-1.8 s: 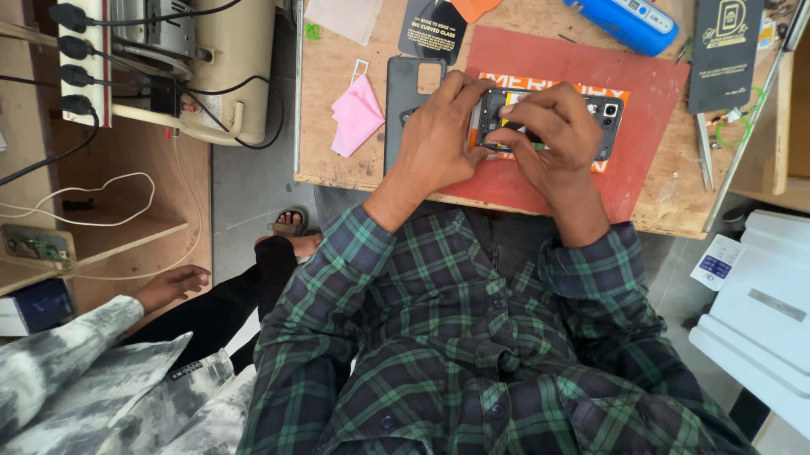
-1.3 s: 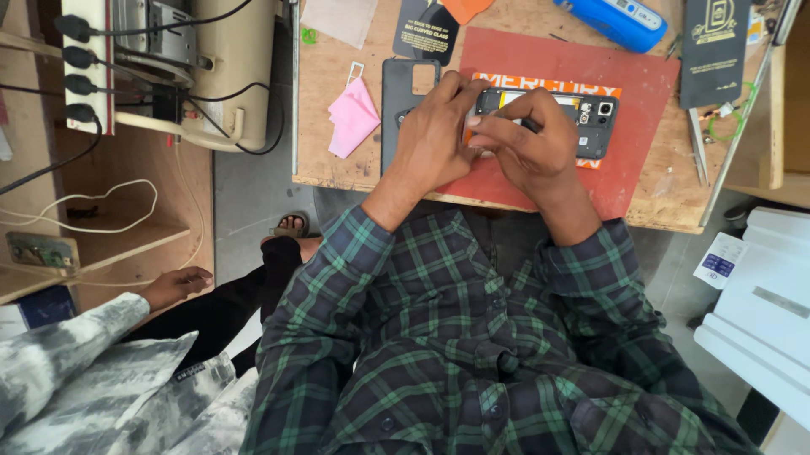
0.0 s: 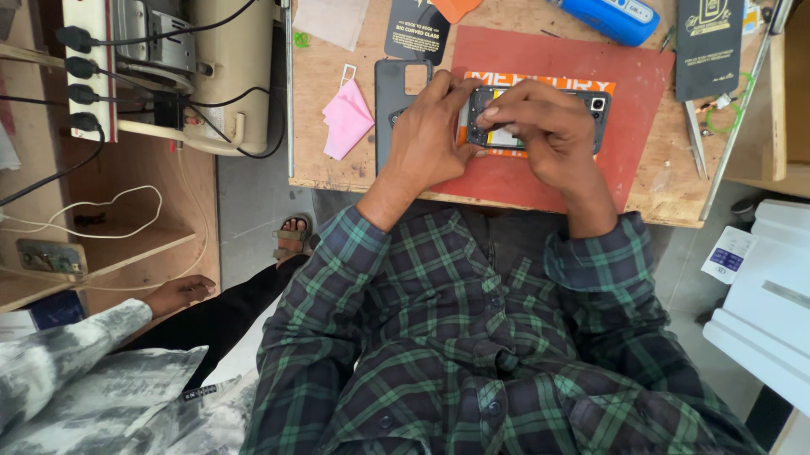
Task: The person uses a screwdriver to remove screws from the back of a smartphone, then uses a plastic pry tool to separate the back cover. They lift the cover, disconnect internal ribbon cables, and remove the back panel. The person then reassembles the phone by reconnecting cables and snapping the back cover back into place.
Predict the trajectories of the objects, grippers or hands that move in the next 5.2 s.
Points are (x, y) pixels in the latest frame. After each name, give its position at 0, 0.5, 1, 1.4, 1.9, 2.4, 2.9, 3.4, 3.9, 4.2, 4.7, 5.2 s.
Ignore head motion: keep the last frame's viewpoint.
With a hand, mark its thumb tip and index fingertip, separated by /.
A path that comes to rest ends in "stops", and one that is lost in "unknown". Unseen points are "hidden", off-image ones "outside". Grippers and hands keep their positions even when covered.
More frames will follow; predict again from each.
black and pink precision screwdriver: (504, 124) (510, 107) (499, 114) (507, 106) (516, 98) (496, 115) (496, 150) hidden hidden hidden hidden hidden
right hand: (499, 121)/(481, 111) (501, 110)/(507, 79) (498, 129)/(496, 104) (493, 113)/(503, 82) (506, 116)/(531, 63) (488, 124)/(492, 95) (452, 161)/(475, 129) (475, 146)/(462, 144) (472, 149)/(475, 125) (476, 139)/(475, 120) (493, 131)/(476, 120) (484, 124)/(471, 105)

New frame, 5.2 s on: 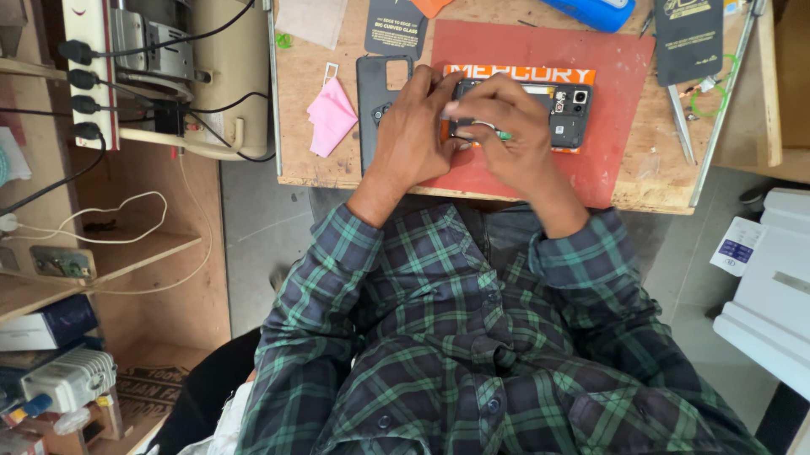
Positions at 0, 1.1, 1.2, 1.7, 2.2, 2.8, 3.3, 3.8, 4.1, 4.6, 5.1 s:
black and pink precision screwdriver: hidden (487, 114) (487, 113) (498, 123) (493, 120) (478, 119) (472, 110) (485, 139) (473, 127) (534, 49) (548, 60)
left hand: (461, 149)/(459, 72) (462, 152)/(458, 72) (461, 151)/(458, 73) (462, 144)/(456, 75) (455, 133)/(460, 70) (460, 148)/(458, 73) (462, 148)/(462, 76) (462, 145)/(459, 72) (459, 148)/(458, 75) (462, 146)/(458, 73) (448, 139)/(449, 76)
right hand: (463, 119)/(448, 100) (487, 112)/(478, 91) (487, 111)/(479, 93) (453, 138)/(451, 128) (469, 131)/(449, 131) (469, 124)/(463, 107) (476, 121)/(469, 96) (476, 133)/(450, 129) (483, 122)/(461, 114) (548, 66)/(524, 24) (489, 118)/(492, 83)

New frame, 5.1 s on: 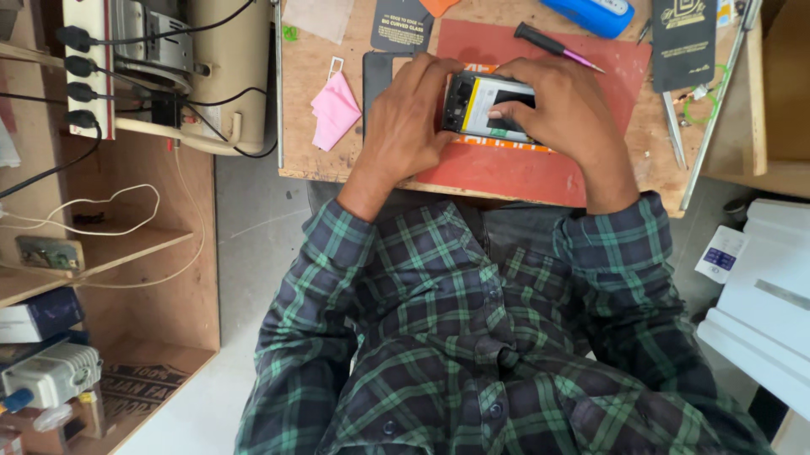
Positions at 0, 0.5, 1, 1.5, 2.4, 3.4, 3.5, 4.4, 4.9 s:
opened smartphone with exposed battery: (513, 110) (461, 102) (449, 114) (462, 102) (456, 102) (468, 119) (468, 119) (454, 113) (471, 88)
left hand: (452, 133)/(457, 68) (341, 126)/(356, 71) (357, 138)/(382, 76) (361, 141)/(382, 76) (370, 143)/(381, 68) (411, 111)/(416, 88) (408, 108)/(412, 86) (355, 133)/(380, 68) (401, 124)/(382, 87)
right hand: (494, 114)/(499, 78) (442, 114)/(446, 99) (438, 118)/(431, 107) (444, 109)/(445, 95) (445, 110)/(441, 96) (449, 120)/(451, 96) (450, 116)/(452, 95) (453, 113)/(445, 106) (477, 97)/(484, 87)

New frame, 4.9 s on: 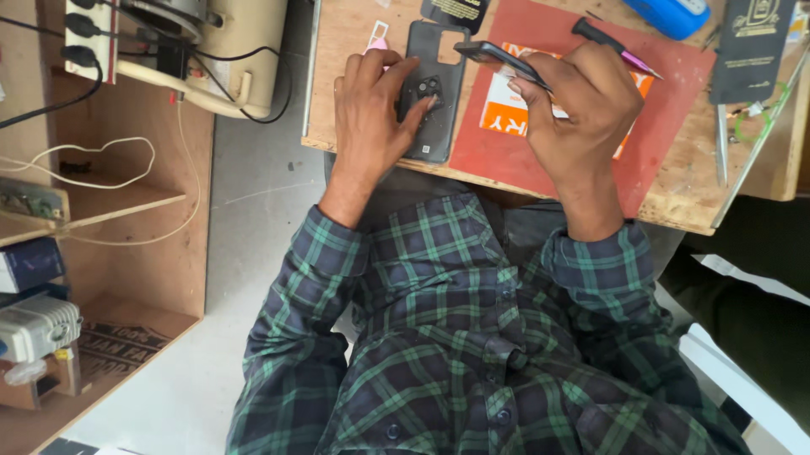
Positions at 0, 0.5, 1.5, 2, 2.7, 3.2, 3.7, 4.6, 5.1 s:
opened smartphone with exposed battery: (519, 72) (529, 85) (532, 86) (578, 72) (576, 77) (581, 74) (579, 75) (586, 74) (640, 75)
small black camera lens cover: (428, 92) (421, 94) (416, 76) (432, 67) (430, 69) (428, 70) (425, 75) (457, 51) (474, 51)
left hand: (430, 105)/(416, 61) (429, 102)/(415, 83) (410, 80)/(408, 60) (423, 58)/(424, 45) (438, 45)/(432, 51) (428, 110)/(427, 107) (421, 98)/(426, 54) (447, 76)/(447, 25) (518, 112)/(527, 62)
right hand: (524, 82)/(534, 72) (529, 90)/(542, 76) (526, 92)/(545, 77) (572, 77)/(603, 61) (567, 83)/(599, 68) (573, 77)/(609, 59) (574, 81)/(604, 68) (581, 81)/(615, 69) (654, 71)/(665, 56)

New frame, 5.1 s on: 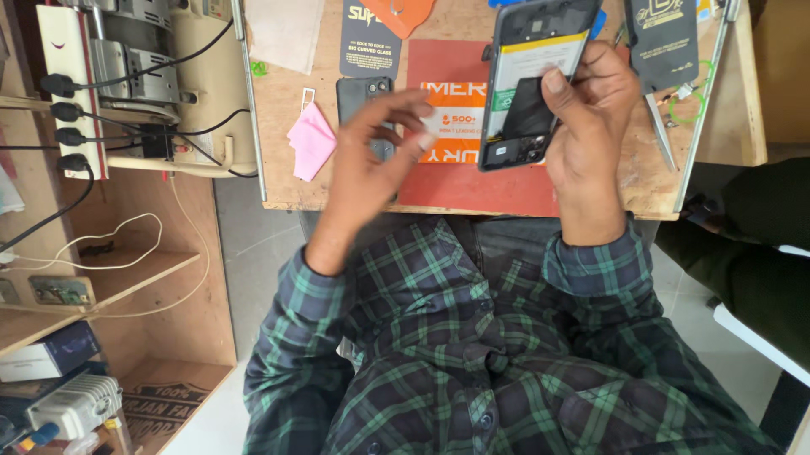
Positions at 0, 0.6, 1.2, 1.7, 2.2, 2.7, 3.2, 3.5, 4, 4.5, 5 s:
opened smartphone with exposed battery: (535, 80) (499, 102) (503, 97) (494, 101) (492, 101) (494, 101) (496, 106) (484, 100) (481, 98) (486, 96) (495, 96)
left hand: (429, 138)/(425, 93) (477, 161)/(466, 166) (465, 151)/(464, 134) (458, 146)/(456, 126) (453, 139)/(458, 130) (452, 137)/(458, 134) (454, 137)/(460, 139) (442, 132)/(450, 132) (437, 129)/(445, 129) (443, 132)/(441, 134) (430, 126)/(432, 149)
right hand: (544, 75)/(555, 57) (513, 95)/(524, 74) (510, 97)/(530, 65) (509, 98)/(522, 69) (497, 102)/(515, 64) (477, 122)/(517, 53) (480, 111)/(516, 48) (455, 153)/(511, 45) (486, 141)/(508, 39) (485, 112)/(500, 54) (513, 92)/(501, 57)

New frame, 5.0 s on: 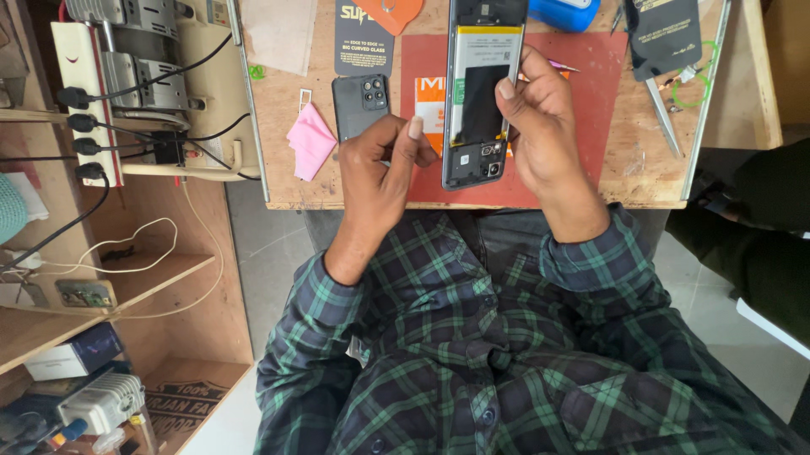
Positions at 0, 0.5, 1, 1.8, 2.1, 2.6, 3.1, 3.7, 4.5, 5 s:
opened smartphone with exposed battery: (483, 86) (489, 82) (503, 86) (429, 154) (347, 154) (269, 209) (269, 202) (310, 215) (179, 201) outside
left hand: (418, 121)/(423, 143) (409, 118)/(417, 124) (410, 117)/(421, 119) (416, 181)/(431, 118) (334, 171)/(364, 110) (256, 227)/(278, 159) (253, 217)/(278, 155) (312, 230)/(313, 171) (181, 211)/(185, 161) outside
right hand: (500, 81)/(489, 46) (503, 76)/(492, 42) (523, 77)/(491, 74) (447, 136)/(454, 46) (462, 137)/(465, 71) (689, 93)/(748, 90) (616, 148)/(633, 117) (388, 268)/(363, 225) (404, 195)/(385, 161) (438, 223)/(443, 213)

